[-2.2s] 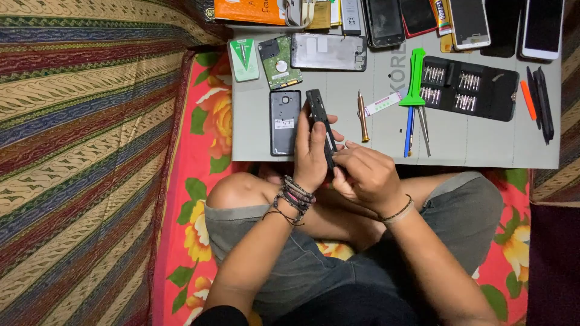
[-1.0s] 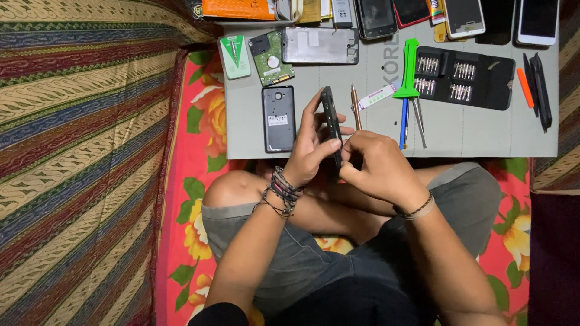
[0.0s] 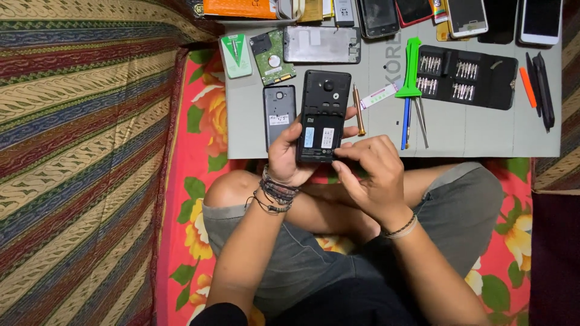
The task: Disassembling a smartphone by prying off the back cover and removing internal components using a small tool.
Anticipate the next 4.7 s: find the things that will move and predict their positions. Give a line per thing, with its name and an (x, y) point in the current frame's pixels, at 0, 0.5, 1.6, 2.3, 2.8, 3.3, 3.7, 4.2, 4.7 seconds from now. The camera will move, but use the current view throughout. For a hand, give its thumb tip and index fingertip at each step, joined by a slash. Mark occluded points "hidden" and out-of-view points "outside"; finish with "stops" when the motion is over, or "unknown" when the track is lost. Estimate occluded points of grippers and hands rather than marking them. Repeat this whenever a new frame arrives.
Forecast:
black smartphone without back cover: (323, 117) (323, 119) (323, 113) (329, 116) (335, 114) (337, 112) (335, 117) stops
gold precision screwdriver: (358, 110) (358, 110) (360, 117) (367, 116) (373, 116) (377, 117) (373, 115) (370, 115) (374, 108)
left hand: (297, 122)/(316, 98) (297, 124)/(314, 100) (304, 111)/(322, 94) (317, 117)/(332, 99) (327, 125)/(338, 102) (330, 123)/(339, 99) (327, 121)/(338, 102) (320, 118)/(334, 100) (317, 117)/(333, 99)
right hand: (335, 159)/(334, 149) (334, 160)/(337, 149) (384, 127)/(368, 113) (393, 122)/(375, 117) (387, 114)/(377, 121) (376, 122)/(378, 117) (386, 110)/(377, 102) (379, 110)/(380, 108) (371, 103)/(378, 104)

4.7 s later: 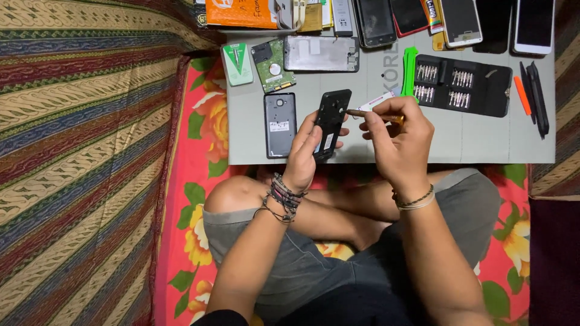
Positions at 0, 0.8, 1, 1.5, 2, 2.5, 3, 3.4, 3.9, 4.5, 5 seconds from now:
black smartphone without back cover: (331, 124) (325, 123) (325, 123) (325, 123) (322, 123) (246, 105) (262, 107) (263, 107) (267, 107) (269, 108) (217, 101)
gold precision screwdriver: (372, 116) (360, 123) (362, 124) (365, 125) (364, 126) (317, 135) (291, 118) (298, 120) (294, 118) (294, 118) (309, 121)
left hand: (317, 124)/(332, 107) (308, 122)/(325, 105) (308, 121)/(325, 104) (307, 121)/(326, 106) (304, 119)/(322, 106) (230, 109)/(243, 83) (247, 114)/(266, 84) (253, 111)/(272, 90) (264, 113)/(278, 94) (265, 115)/(280, 94) (186, 110)/(207, 80)
right hand: (369, 111)/(376, 111) (363, 120)/(372, 114) (360, 122)/(369, 114) (368, 125)/(372, 119) (370, 126)/(376, 118) (336, 130)/(339, 126) (317, 112)/(321, 109) (320, 112)/(323, 110) (319, 111)/(321, 109) (320, 109)/(324, 107) (334, 115)/(338, 111)

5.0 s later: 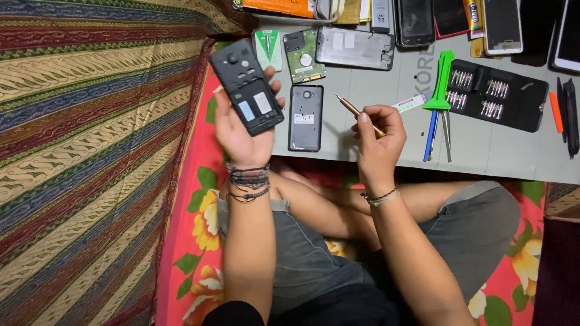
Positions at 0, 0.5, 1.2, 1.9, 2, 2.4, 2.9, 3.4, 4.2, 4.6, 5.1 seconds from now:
black smartphone without back cover: (246, 87) (247, 88) (315, 107) (287, 96) (291, 97) (315, 108) (334, 114) (336, 115) (341, 115) (343, 115) (347, 113)
gold precision screwdriver: (361, 116) (351, 117) (338, 134) (338, 134) (338, 134) hidden hidden hidden hidden hidden hidden
left hand: (215, 93)/(239, 64) (218, 92)/(239, 65) (288, 103)/(319, 84) (259, 96)/(290, 74) (261, 96)/(297, 75) (291, 110)/(311, 81) (321, 118)/(326, 91) (331, 121)/(326, 92) (351, 130)/(328, 92) (355, 130)/(330, 93) (356, 140)/(339, 97)
right hand: (363, 114)/(367, 110) (354, 120)/(352, 116) (362, 127)/(363, 120) (336, 161)/(338, 149) (337, 159)/(338, 146) (332, 161)/(332, 147) (340, 159)/(336, 146) (344, 158)/(346, 151) (358, 154)/(355, 152) (360, 150)/(359, 149) (359, 142)/(360, 145)

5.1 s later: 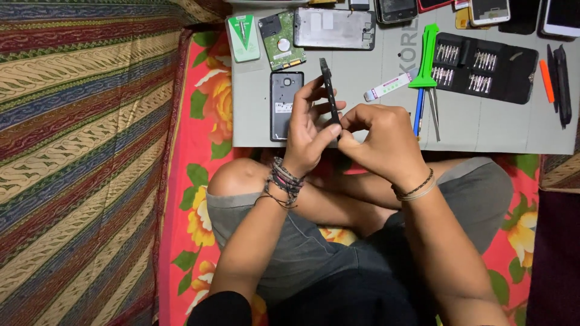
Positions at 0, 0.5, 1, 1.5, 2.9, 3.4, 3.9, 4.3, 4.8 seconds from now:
black smartphone without back cover: (331, 98) (339, 101) (338, 105) (329, 97) (304, 101) (303, 107) (303, 110) (298, 103) (301, 104)
flat metal pry blade with white label: (388, 87) (388, 87) (388, 87) (388, 87) (349, 142) (352, 140) stops
left hand: (342, 126)/(322, 81) (341, 141)/(327, 83) (342, 132)/(327, 83) (330, 122)/(314, 76) (327, 121)/(282, 78) (323, 120)/(278, 85) (329, 119)/(279, 88) (310, 114)/(282, 83) (309, 117)/(289, 81)
right hand: (345, 128)/(346, 131) (352, 126)/(350, 125) (371, 122)/(366, 111) (416, 114)/(420, 104) (346, 143)/(345, 131) (345, 142)/(346, 130) (351, 137)/(348, 127) (355, 140)/(350, 128) (352, 141)/(348, 130)

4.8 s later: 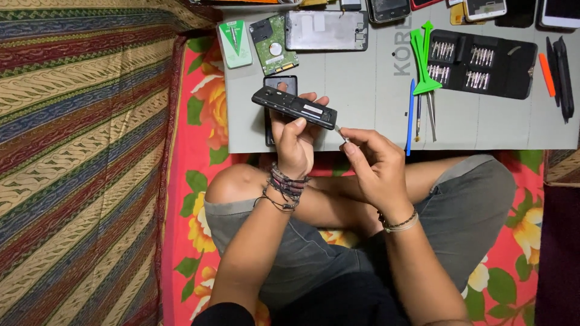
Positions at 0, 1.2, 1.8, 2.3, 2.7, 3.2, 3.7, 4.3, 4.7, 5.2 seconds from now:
black smartphone without back cover: (295, 108) (290, 111) (290, 113) (306, 121) (308, 124) (314, 121) (307, 109) (321, 117) (329, 120) (320, 116)
flat metal pry blade with white label: (348, 141) (342, 141) (346, 141) (341, 149) (342, 149) (343, 151) (359, 138) (360, 146) (365, 146) (345, 145)
left hand: (303, 120)/(282, 85) (307, 122)/(263, 90) (314, 126)/(262, 92) (330, 129)/(279, 96) (332, 131)/(281, 96) (350, 129)/(290, 96) (330, 125)/(283, 84) (331, 139)/(294, 78) (336, 142)/(306, 79) (341, 136)/(294, 81)
right hand: (346, 144)/(341, 133) (340, 144)/(339, 127) (344, 145)/(341, 131) (344, 152)/(337, 140) (344, 154)/(337, 143) (345, 152)/(335, 143) (361, 144)/(354, 124) (344, 148)/(346, 147) (347, 149)/(349, 153) (346, 158)/(342, 120)

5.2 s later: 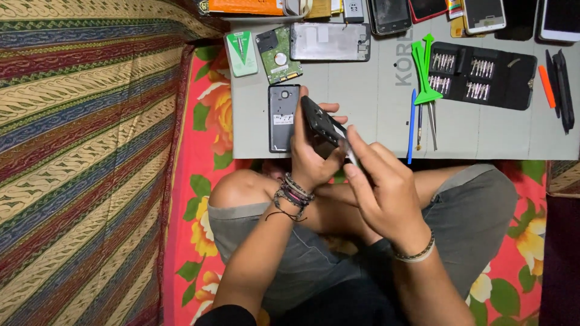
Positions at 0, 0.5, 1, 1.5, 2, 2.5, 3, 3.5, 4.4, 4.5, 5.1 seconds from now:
black smartphone without back cover: (324, 124) (323, 126) (321, 130) (319, 131) (318, 132) (327, 135) (315, 131) (338, 123) (343, 120) (344, 122) (332, 117)
flat metal pry blade with white label: (351, 153) (340, 160) (343, 162) (349, 162) (351, 163) (361, 161) (375, 167) (373, 140) (364, 151) (369, 147) (358, 147)
left hand: (346, 144)/(300, 90) (351, 139)/(292, 96) (347, 138)/(291, 100) (349, 140)/(292, 102) (346, 137)/(294, 107) (350, 135)/(304, 113) (340, 137)/(283, 102) (329, 140)/(339, 113) (343, 139)/(346, 114) (344, 138)/(347, 112) (328, 129)/(334, 106)
right hand: (351, 165)/(347, 129) (339, 168)/(334, 153) (345, 168)/(338, 154) (350, 166)/(343, 154) (352, 171)/(343, 159) (365, 165)/(355, 153) (366, 168)/(368, 147) (336, 162)/(358, 123) (353, 150)/(358, 158) (353, 152)/(361, 157) (343, 149)/(349, 153)

